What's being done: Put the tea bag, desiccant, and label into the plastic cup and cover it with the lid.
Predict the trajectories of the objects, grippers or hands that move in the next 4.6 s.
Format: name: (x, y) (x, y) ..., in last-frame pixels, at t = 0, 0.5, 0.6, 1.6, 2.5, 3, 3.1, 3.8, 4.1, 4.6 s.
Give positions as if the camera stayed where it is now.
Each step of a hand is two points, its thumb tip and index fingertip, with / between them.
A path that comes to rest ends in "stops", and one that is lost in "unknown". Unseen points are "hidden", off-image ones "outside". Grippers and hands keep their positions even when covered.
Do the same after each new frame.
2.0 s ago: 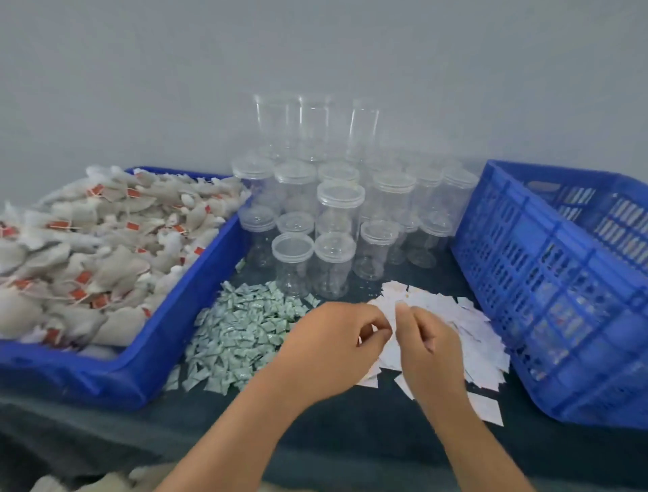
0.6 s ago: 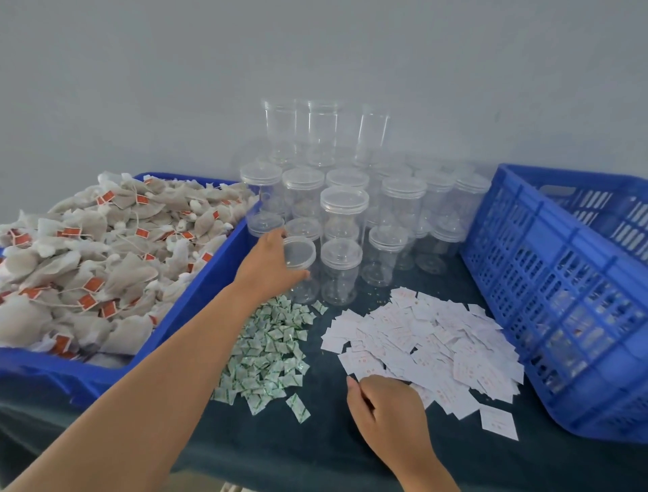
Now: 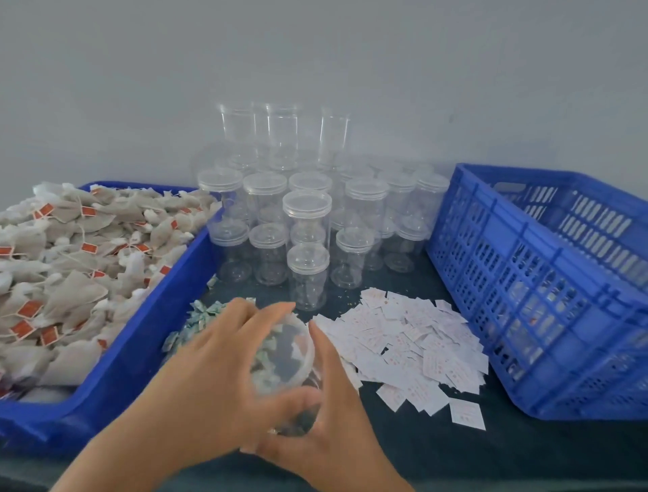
clear plastic cup: (289, 391) (311, 412) (313, 404) (388, 387) (343, 390) (309, 381) (310, 380) (323, 382) (316, 385) (318, 386)
clear round plastic lid: (275, 355) (297, 380) (295, 368) (310, 385) stops
bunch of white tea bags: hidden hidden hidden hidden (65, 235) (254, 242) (276, 250) (325, 300) (315, 361) (315, 368)
left hand: (316, 409)/(294, 295) (324, 363)/(314, 351) (331, 366)/(301, 353) (225, 319)/(230, 316) (79, 227)/(77, 249) (249, 219)/(256, 243) (270, 230)/(281, 253) (330, 315)/(324, 318) (312, 368)/(308, 349) (324, 366)/(325, 320)
right hand: (243, 446)/(305, 323) (282, 432)/(303, 362) (288, 418)/(311, 364) (349, 411)/(399, 357) (307, 425)/(349, 354) (270, 417)/(318, 351) (273, 413)/(321, 347) (284, 408)/(331, 356) (279, 411)/(321, 352) (280, 412)/(327, 351)

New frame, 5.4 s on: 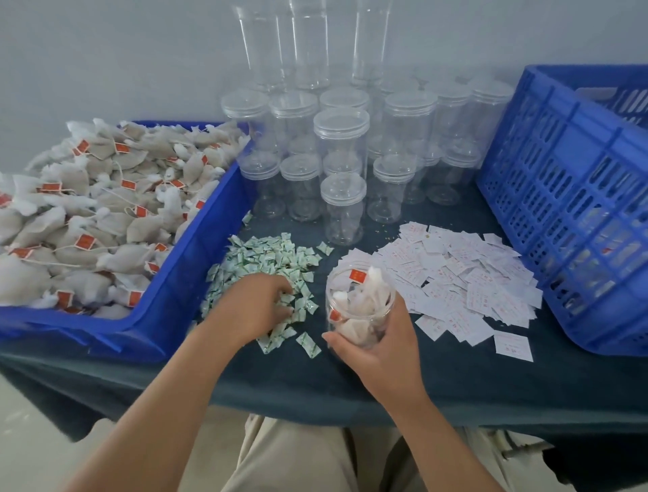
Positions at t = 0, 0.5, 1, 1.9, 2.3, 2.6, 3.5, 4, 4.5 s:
clear plastic cup: (358, 309) (358, 308) (367, 311) (465, 356) (435, 335) (419, 323) (384, 341) (393, 348) (394, 351)
clear round plastic lid: (349, 312) (349, 312) (349, 312) (349, 312) (349, 312) (349, 312) (378, 312) (395, 323) (392, 312)
bunch of white tea bags: (359, 304) (358, 304) (367, 306) (468, 350) (438, 332) (422, 319) (385, 342) (392, 345) (393, 357)
small green desiccant packet: (287, 299) (287, 241) hidden hidden hidden hidden hidden hidden hidden
white paper label: hidden hidden hidden (421, 294) (428, 312) (417, 320) hidden hidden hidden
left hand: (292, 308)/(292, 289) (299, 243)/(292, 237) (362, 247)/(365, 257) (421, 285)/(408, 299) (447, 321)/(438, 303) (399, 228)/(393, 244) (400, 323)/(399, 271) (443, 345)/(435, 289) (433, 322)/(416, 277)
right hand: (322, 336)/(362, 289) (322, 335)/(365, 285) (331, 339)/(376, 286) (416, 371)/(478, 326) (392, 353)/(441, 300) (378, 349)/(431, 300) (349, 363)/(388, 303) (353, 375)/(384, 308) (352, 379)/(378, 316)

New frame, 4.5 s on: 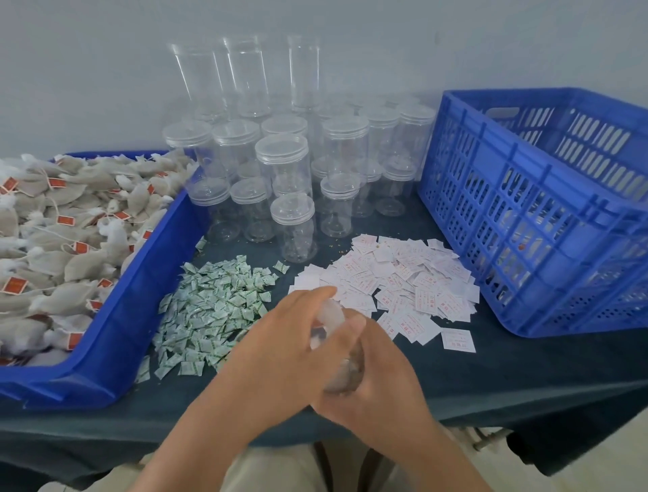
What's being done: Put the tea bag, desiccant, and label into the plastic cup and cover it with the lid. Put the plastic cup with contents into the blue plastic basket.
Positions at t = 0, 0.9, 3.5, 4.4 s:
clear round plastic lid: (329, 323) (325, 309) hidden hidden
left hand: (365, 328)/(354, 287) (358, 341)/(347, 279) (461, 229)/(463, 226) (235, 331)/(240, 331)
right hand: (304, 393)/(326, 328) (308, 380)/(325, 313) (523, 166)/(517, 143) (296, 336)/(317, 361)

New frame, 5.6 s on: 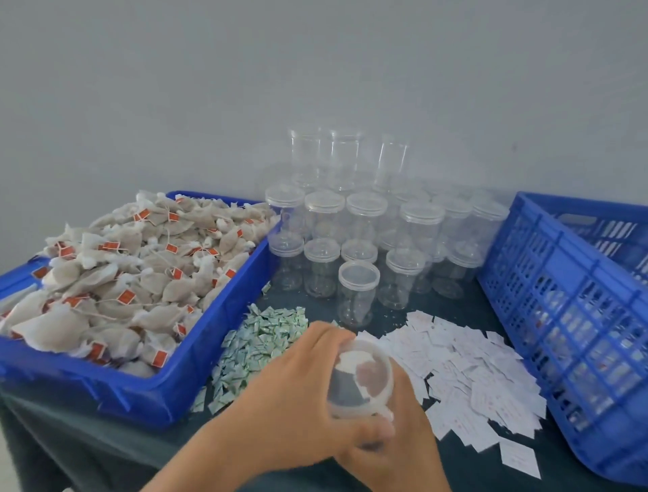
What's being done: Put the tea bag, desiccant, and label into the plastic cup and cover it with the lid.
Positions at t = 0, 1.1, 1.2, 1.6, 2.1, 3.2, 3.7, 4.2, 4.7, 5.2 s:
clear plastic cup: (362, 398) (386, 441) (400, 415) (407, 422) (348, 414) (320, 410) (337, 410) (354, 406) (351, 407) (347, 410)
clear round plastic lid: (356, 377) (365, 412) (316, 353) (356, 387) hidden hidden hidden hidden hidden hidden
bunch of white tea bags: hidden hidden hidden hidden hidden (281, 272) (358, 350) (357, 396) (347, 418) (342, 421)
left hand: (395, 448)/(374, 341) (385, 422)/(373, 385) (322, 335)/(328, 347) (363, 359)/(339, 343) (187, 302)/(202, 279) (284, 248)/(289, 247) (363, 343)/(364, 339) (357, 382)/(367, 362) (195, 292)/(213, 281) (195, 270)/(194, 283)
right hand: (333, 445)/(357, 358) (361, 476)/(374, 390) (376, 451)/(411, 378) (366, 472)/(422, 384) (302, 455)/(353, 381) (281, 460)/(323, 375) (294, 434)/(337, 373) (314, 435)/(360, 363) (315, 453)/(362, 375) (308, 459)/(352, 376)

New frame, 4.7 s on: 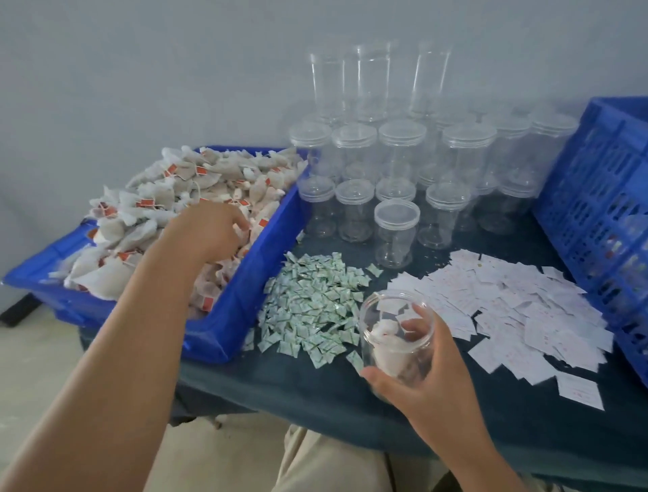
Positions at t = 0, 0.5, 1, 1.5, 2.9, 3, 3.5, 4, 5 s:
clear plastic cup: (396, 340) (391, 343) (389, 344) (404, 353) (421, 351) (420, 349) (434, 354) (552, 393) (525, 384)
bunch of white tea bags: (393, 350) (387, 354) (387, 356) (403, 369) (419, 366) (418, 365) (432, 369) (538, 401) (517, 396)
white tea bag with red tag: hidden (235, 221) (312, 226) (403, 333) (422, 336) (422, 336) (435, 340) (559, 375) (530, 369)
small green desiccant packet: hidden hidden hidden hidden (326, 291) (349, 278) hidden hidden hidden
left hand: (229, 241)/(245, 229) (226, 219)/(228, 231) (307, 205)/(308, 207) (399, 317)/(402, 311) (328, 285)/(328, 283) (345, 280)/(354, 275) (437, 280)/(438, 284) (463, 318)/(456, 315) (462, 289)/(451, 304)
right hand: (362, 382)/(406, 309) (355, 387)/(395, 311) (355, 382)/(397, 315) (363, 387)/(406, 312) (386, 375)/(428, 319) (385, 376)/(427, 319) (394, 377)/(441, 321) (490, 398)/(565, 354) (476, 401)/(537, 347)

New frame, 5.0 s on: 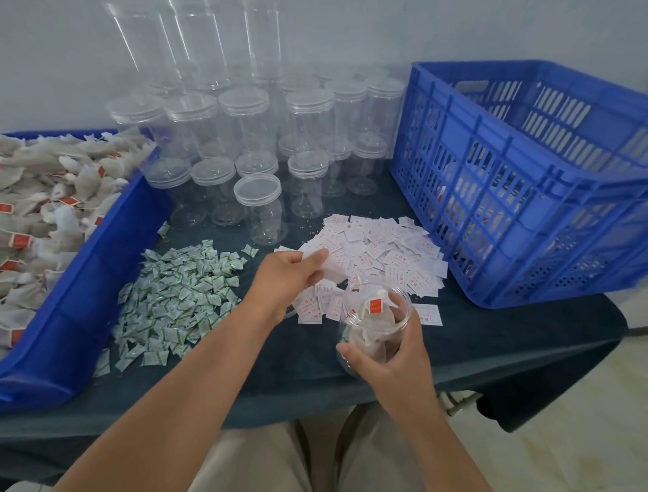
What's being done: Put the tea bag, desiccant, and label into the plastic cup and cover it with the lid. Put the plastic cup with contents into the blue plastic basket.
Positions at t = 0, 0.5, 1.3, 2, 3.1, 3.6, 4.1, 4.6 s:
clear plastic cup: (374, 327) (366, 317) (358, 323) (347, 329) (322, 376) (306, 375) (528, 80) (542, 151)
clear round plastic lid: (289, 309) (289, 309) (285, 293) (281, 280) (307, 320) (289, 326) (584, 8) (548, 132)
bunch of white tea bags: (369, 339) (362, 331) (355, 339) (345, 345) (321, 379) (305, 377) (502, 105) hidden
white tea bag with red tag: (377, 312) (369, 307) (363, 306) (346, 310) (304, 335) (290, 341) (536, 63) hidden
white paper label: (332, 271) (345, 243) (353, 303) (354, 324) hidden hidden hidden hidden
left hand: (326, 254)/(321, 269) (324, 248)/(334, 249) (374, 316)/(377, 301) (281, 283)/(284, 275) (333, 326)/(351, 289) (321, 335)/(329, 298) (296, 308)/(305, 296) (321, 336)/(327, 322)
right hand: (335, 354)/(382, 291) (329, 347)/(376, 289) (319, 346)/(369, 285) (313, 357)/(356, 290) (297, 392)/(298, 327) (281, 409)/(292, 328) (509, 80)/outside (521, 167)/(558, 134)

